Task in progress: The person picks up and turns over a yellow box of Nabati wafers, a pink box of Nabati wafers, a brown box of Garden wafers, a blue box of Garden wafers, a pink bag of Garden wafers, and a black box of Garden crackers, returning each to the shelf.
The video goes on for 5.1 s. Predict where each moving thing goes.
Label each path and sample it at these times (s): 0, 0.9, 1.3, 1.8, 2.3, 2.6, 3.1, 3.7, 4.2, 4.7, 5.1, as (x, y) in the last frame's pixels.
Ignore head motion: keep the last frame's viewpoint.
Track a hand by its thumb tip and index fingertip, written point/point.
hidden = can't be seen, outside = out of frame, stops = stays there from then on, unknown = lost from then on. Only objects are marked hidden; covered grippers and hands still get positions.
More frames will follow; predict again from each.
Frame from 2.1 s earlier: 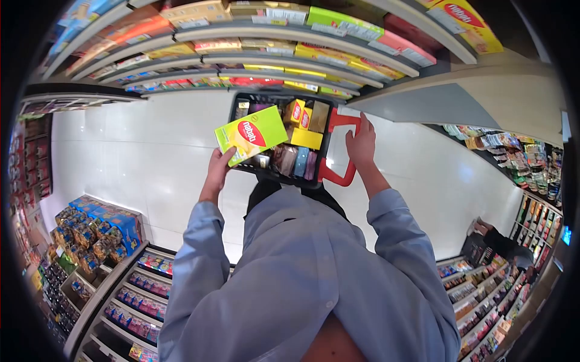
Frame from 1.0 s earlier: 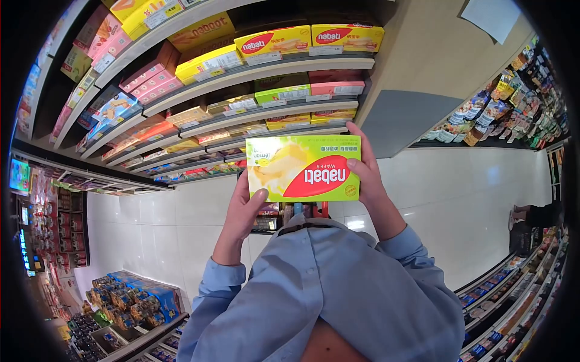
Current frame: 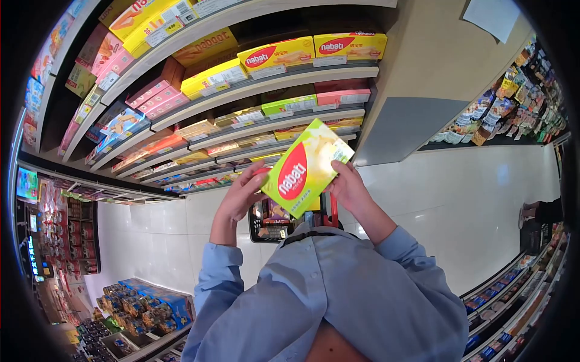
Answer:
green Nabati lemon wafer box: (307, 167) (284, 113) (282, 103) (288, 98) (282, 94) stops
pink Nabati wafer box: hidden hidden hidden hidden (332, 88) hidden hidden hidden (345, 85) stops
left hand: (263, 176)/(266, 163) (270, 130)/(266, 119) (267, 108)/(261, 103) (264, 104)/(257, 97) (270, 207)/(261, 195) (259, 295)/(249, 295) (272, 286)/(265, 284) (271, 284)/(264, 280) (275, 283)/(268, 279) stops
right hand: (334, 163)/(330, 154) (305, 115)/(312, 102) (306, 96)/(311, 88) (314, 90)/(320, 86) (331, 77)/(334, 64) unknown

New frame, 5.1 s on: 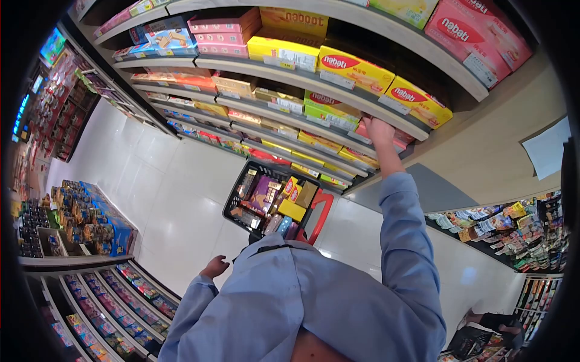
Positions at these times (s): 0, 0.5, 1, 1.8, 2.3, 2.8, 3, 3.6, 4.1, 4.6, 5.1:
yellow Nabati wafer box: (290, 186) (290, 186) (290, 186) (278, 184) (241, 180) (275, 196) (282, 199) (309, 194) (313, 196) (335, 177) (427, 80)
left hand: (229, 263)/(225, 257) (231, 260)/(227, 254) (274, 212)/(272, 200) (276, 188)/(270, 186) (217, 190)/(223, 190) (235, 198)/(248, 189) (245, 204)/(259, 192) (296, 250)/(311, 215) (267, 189)/(281, 175) (303, 180)/(304, 164) (402, 77)/(396, 70)
right hand: (363, 113)/(373, 103) (306, 201)/(310, 191) (305, 208)/(307, 208) (308, 208)/(308, 207) (300, 204)/(302, 203) (314, 205)/(311, 193) (318, 210)/(322, 194) (342, 220)/(334, 202) (362, 215)/(354, 198) (369, 192)/(368, 181) (445, 101)/(459, 96)

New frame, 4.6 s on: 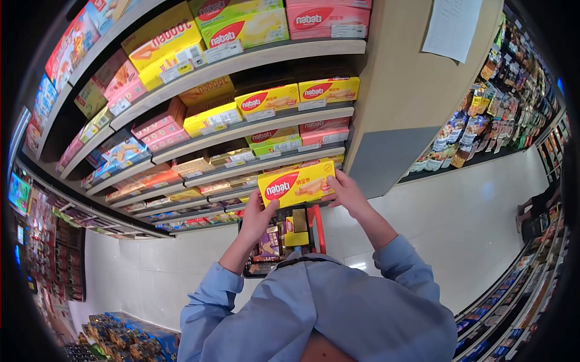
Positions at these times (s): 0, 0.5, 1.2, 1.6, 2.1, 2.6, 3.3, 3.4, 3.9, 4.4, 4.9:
yellow Nabati wafer box: (297, 184) (315, 70) (327, 66) stops
yellow Nabati wafer box: (288, 223) (288, 223) (288, 223) (288, 223) (288, 223) (284, 223) (284, 224) (283, 223) (264, 214) (280, 204) (307, 185)
left hand: (276, 201)/(271, 190) (296, 82)/(290, 81) (303, 79)/(283, 87) (306, 98)/(292, 78) (258, 322)/(250, 320) (249, 330)/(248, 329) (233, 318)/(232, 317) (233, 315)/(232, 313) (240, 245)/(235, 237) (251, 206)/(254, 198) (322, 230)/(320, 203)
right hand: (329, 178)/(326, 172) (340, 74)/(350, 61) (345, 181)/(342, 176) (326, 204)/(325, 197) (289, 241)/(290, 234) (281, 229)/(284, 223) (280, 230)/(282, 219) (280, 229)/(281, 216) (283, 213)/(287, 196) (317, 205)/(322, 186) (319, 217)/(319, 191)

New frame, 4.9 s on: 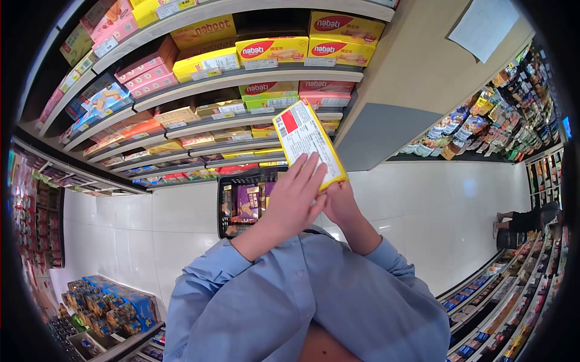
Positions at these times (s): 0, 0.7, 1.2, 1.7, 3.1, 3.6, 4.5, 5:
yellow Nabati wafer box: (309, 145) (314, 151) (308, 159) (310, 161) (272, 122) (258, 28) (271, 27) (271, 27)
left hand: (321, 198)/(324, 167) (282, 176)/(266, 134) (279, 188)/(265, 156) (287, 198)/(297, 177) (243, 128)/(237, 113) (235, 37)/(229, 33) (239, 67)/(224, 51) (231, 291)/(224, 287)
right hand: (319, 182)/(320, 153) (361, 154)/(338, 140) (357, 161)/(333, 148) (359, 166)/(336, 152) (308, 129)/(310, 114) (295, 26)/(306, 18) (295, 131)/(293, 126) (274, 218)/(278, 213)

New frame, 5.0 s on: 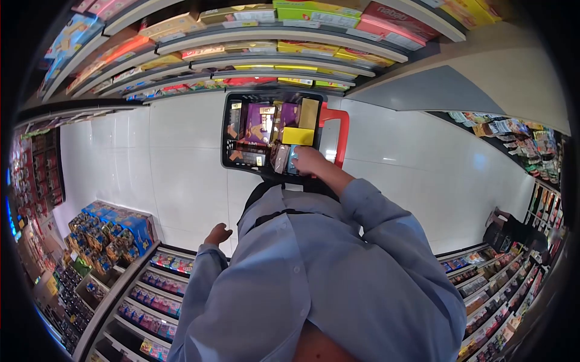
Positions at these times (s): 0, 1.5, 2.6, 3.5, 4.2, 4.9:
brown Naboot durian wafer box: (308, 114) (283, 120) (382, 164) (390, 173) (246, 85) (215, 14)
left hand: (232, 231)/(224, 224) (225, 162)/(224, 147) (344, 198)/(328, 136) (336, 203)/(343, 180) (217, 108)/(213, 91) (187, 26)/(180, 14)
right hand: (292, 161)/(297, 154) (325, 130)/(336, 117) (424, 163)/(414, 133) (429, 154)/(422, 122) (294, 85)/(298, 57) (257, 15)/(263, 10)

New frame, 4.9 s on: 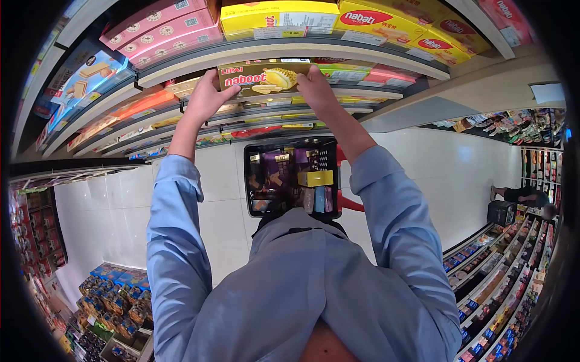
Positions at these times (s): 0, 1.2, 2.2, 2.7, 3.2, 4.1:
brown Naboot durian wafer box: (265, 78) (269, 67) stops
yellow Naboot cheese wafer box: (316, 178) (316, 178) (316, 178) (312, 177) (317, 177) (367, 239)
left hand: (238, 88)/(223, 73) (245, 70)/(232, 67) (259, 215)/(253, 199) (237, 240)/(232, 235) (278, 190)/(269, 176) (362, 271)/(356, 255)
right hand: (298, 79)/(299, 73) (306, 73)/(309, 60) (329, 186)/(333, 178) (321, 179)/(319, 170) (342, 189)/(342, 177) (402, 259)/(416, 238)

